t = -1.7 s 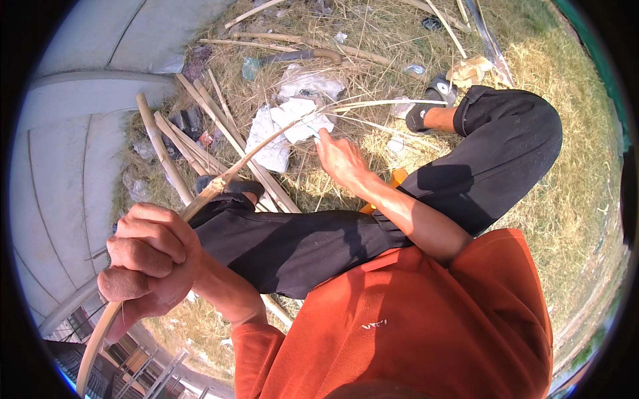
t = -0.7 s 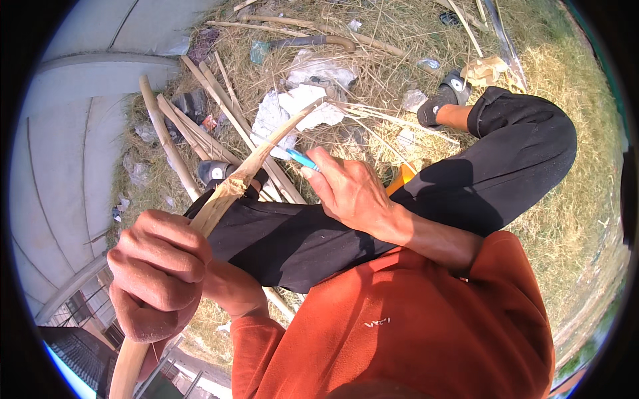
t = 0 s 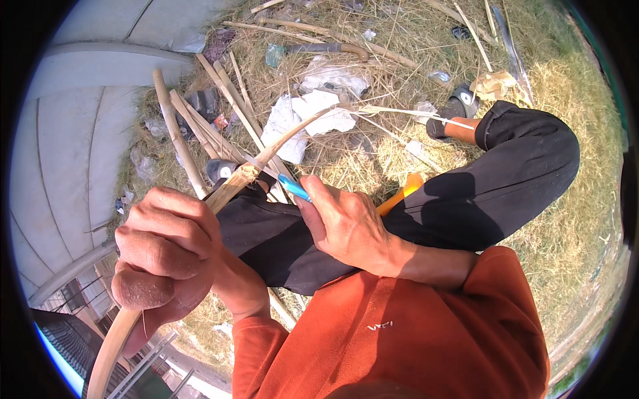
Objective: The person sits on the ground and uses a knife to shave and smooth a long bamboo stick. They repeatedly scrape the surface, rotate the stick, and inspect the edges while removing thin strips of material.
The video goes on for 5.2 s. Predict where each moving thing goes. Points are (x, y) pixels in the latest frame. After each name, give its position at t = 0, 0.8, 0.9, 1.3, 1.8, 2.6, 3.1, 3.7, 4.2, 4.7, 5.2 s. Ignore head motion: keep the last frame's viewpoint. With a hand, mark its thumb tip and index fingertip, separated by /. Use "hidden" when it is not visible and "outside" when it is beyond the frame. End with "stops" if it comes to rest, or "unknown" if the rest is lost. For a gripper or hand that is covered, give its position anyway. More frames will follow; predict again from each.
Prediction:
long flat bamboo strip: (265, 157) (269, 154) (268, 153) (264, 156) (267, 154) (269, 157) (274, 147) (283, 151) (286, 148) (268, 154) (273, 147)
blue utility knife: (293, 187) (297, 183) (296, 181) (335, 144) (307, 164) (298, 178) (301, 160) (319, 138) (357, 117) (340, 121) (316, 149)
left hand: (124, 351)/(168, 284) (130, 355)/(171, 282) (130, 355)/(171, 284) (126, 356)/(168, 285) (123, 350)/(166, 281) (120, 350)/(161, 283) (123, 346)/(163, 276) (126, 350)/(166, 278) (125, 347)/(165, 277) (119, 341)/(157, 274) (125, 349)/(163, 279)
right hand: (302, 205)/(303, 184) (303, 203)/(309, 187) (303, 201)/(309, 185) (335, 159)/(340, 150) (321, 180)/(325, 166) (315, 192)/(320, 177) (314, 180)/(318, 166) (330, 153)/(337, 147) (352, 131)/(357, 126) (340, 130)/(342, 144) (328, 165)/(331, 151)

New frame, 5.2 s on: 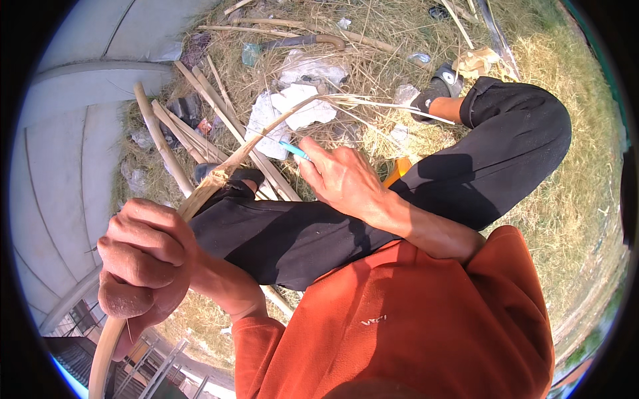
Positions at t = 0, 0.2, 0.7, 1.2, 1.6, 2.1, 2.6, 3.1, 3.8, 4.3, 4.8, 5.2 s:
long flat bamboo strip: (240, 155) (237, 158) (236, 158) (232, 163) (240, 156) (224, 166) (226, 170) (225, 162) (230, 167) (237, 182) (235, 182) (234, 161)
blue utility knife: (294, 150) (297, 141) (295, 142) (310, 133) (332, 112) (286, 159) (282, 156) (254, 183) (282, 163) (301, 154) (279, 148) (317, 153)
left hand: (122, 360)/(149, 292) (114, 355)/(144, 289) (111, 351)/(143, 287) (111, 344)/(143, 285) (107, 342)/(144, 280) (103, 338)/(140, 279) (109, 350)/(146, 286) (97, 325)/(128, 270) (107, 341)/(142, 279) (115, 350)/(154, 288) (120, 358)/(151, 292) (108, 344)/(135, 281)
right hand: (307, 165)/(308, 151) (308, 155)/(315, 148) (300, 161)/(304, 151) (315, 140)/(321, 136) (335, 120)/(341, 119) (296, 171)/(302, 162) (295, 165)/(298, 155) (274, 195)/(275, 178) (297, 175)/(297, 157) (305, 170)/(309, 156) (296, 155)/(303, 148) (326, 160)/(335, 158)

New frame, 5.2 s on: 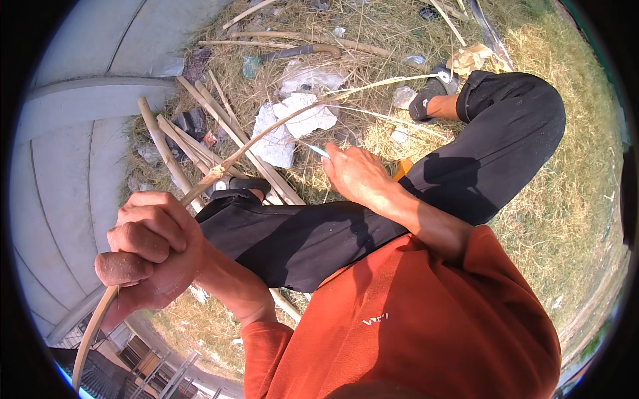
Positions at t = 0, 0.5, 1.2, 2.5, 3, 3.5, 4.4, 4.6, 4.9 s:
long flat bamboo strip: (238, 155) (242, 151) (247, 156) (230, 153) (197, 117) (185, 118) (168, 133) (159, 143) (155, 154)
blue utility knife: (318, 151) (296, 142) (329, 120) (337, 112) (374, 158) stops
machete with wooden handle: (299, 51) (299, 51) (299, 51) (299, 51) (299, 51) (291, 52) (278, 114) (295, 117) (269, 52)
left hand: (112, 332)/(143, 269) (115, 338)/(147, 272) (95, 302)/(135, 250) (86, 275)/(125, 232) (50, 199)/(92, 174) (60, 220)/(96, 199) (59, 173)/(93, 157) (60, 181)/(95, 162) (33, 166)/(86, 151)
right hand: (327, 158)/(337, 157) (306, 156)/(310, 149) (329, 129)/(335, 124) (334, 107)/(335, 120) (363, 79)/(363, 75) (324, 58)/(323, 47) (327, 128)/(341, 132) (332, 129)/(348, 140) (322, 99)/(320, 119)

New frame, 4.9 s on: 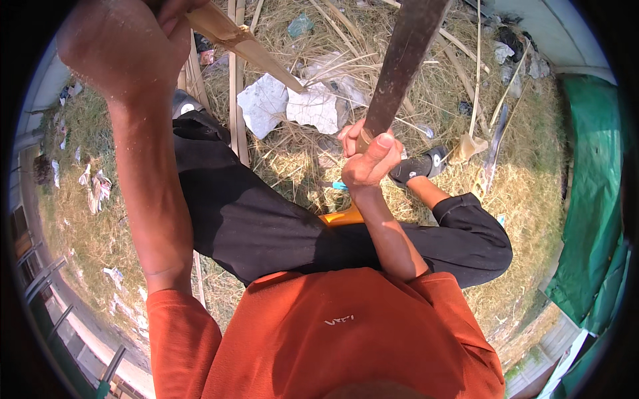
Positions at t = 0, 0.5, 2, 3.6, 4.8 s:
long flat bamboo strip: (254, 52) (203, 59) (181, 83) (92, 75) (194, 41)
blue utility knife: (339, 186) (339, 186) (339, 186) (341, 184) (414, 121)
machete with wooden handle: (399, 65) (321, 99) (285, 114) (422, 109) (422, 109)
right hand: (382, 130)/(354, 136) (334, 133)/(332, 146) (306, 132)/(309, 152) (346, 177)/(347, 174) (399, 131)/(391, 122)

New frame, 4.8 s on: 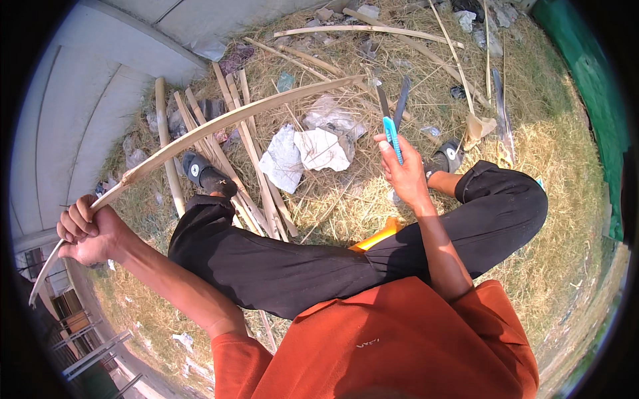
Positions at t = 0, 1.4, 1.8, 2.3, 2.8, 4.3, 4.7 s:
long flat bamboo strip: (200, 132) (249, 88) (286, 87) outside (202, 40) (163, 131) (174, 142)
blue utility knife: (390, 132) (469, 139) (515, 94) (479, 13) hidden (162, 205) (270, 131)
left hand: (58, 256)/(74, 241) (163, 107)/(152, 83) (234, 114)/(220, 127) outside outside (136, 183)/(119, 186) (138, 210)/(125, 217)
right hand: (383, 145)/(376, 140) (482, 126)/(474, 122) (531, 84)/(513, 67) unknown

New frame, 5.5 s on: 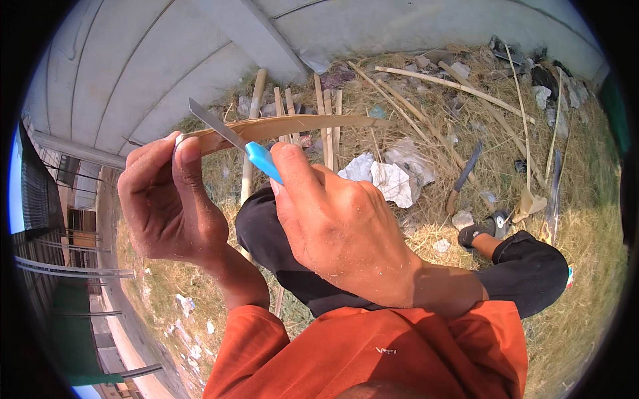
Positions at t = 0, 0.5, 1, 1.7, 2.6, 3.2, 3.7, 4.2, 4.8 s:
long flat bamboo strip: (280, 126) (346, 113) (350, 100) (337, 65) (322, 65) (277, 107) (295, 114) (251, 66) (213, 132)
blue utility knife: (260, 158) (396, 169) (365, 139) (328, 104) (333, 100) (320, 120) (407, 156) (405, 136) (400, 203)
left hand: (185, 139)/(167, 141) (277, 103)/(265, 94) (289, 99)/(276, 91) (270, 66)/(259, 55) (263, 72)/(252, 61) (239, 119)/(231, 111) (241, 125)/(237, 119) (96, 60)/(126, 51) unknown
right hand: (282, 192)/(288, 162) (395, 180)/(396, 177) (366, 154)/(375, 148) (339, 122)/(348, 115) (335, 119)/(344, 109) (323, 134)/(329, 121) (406, 161)/(413, 158) (406, 152)/(396, 157) (389, 229)/(381, 211)

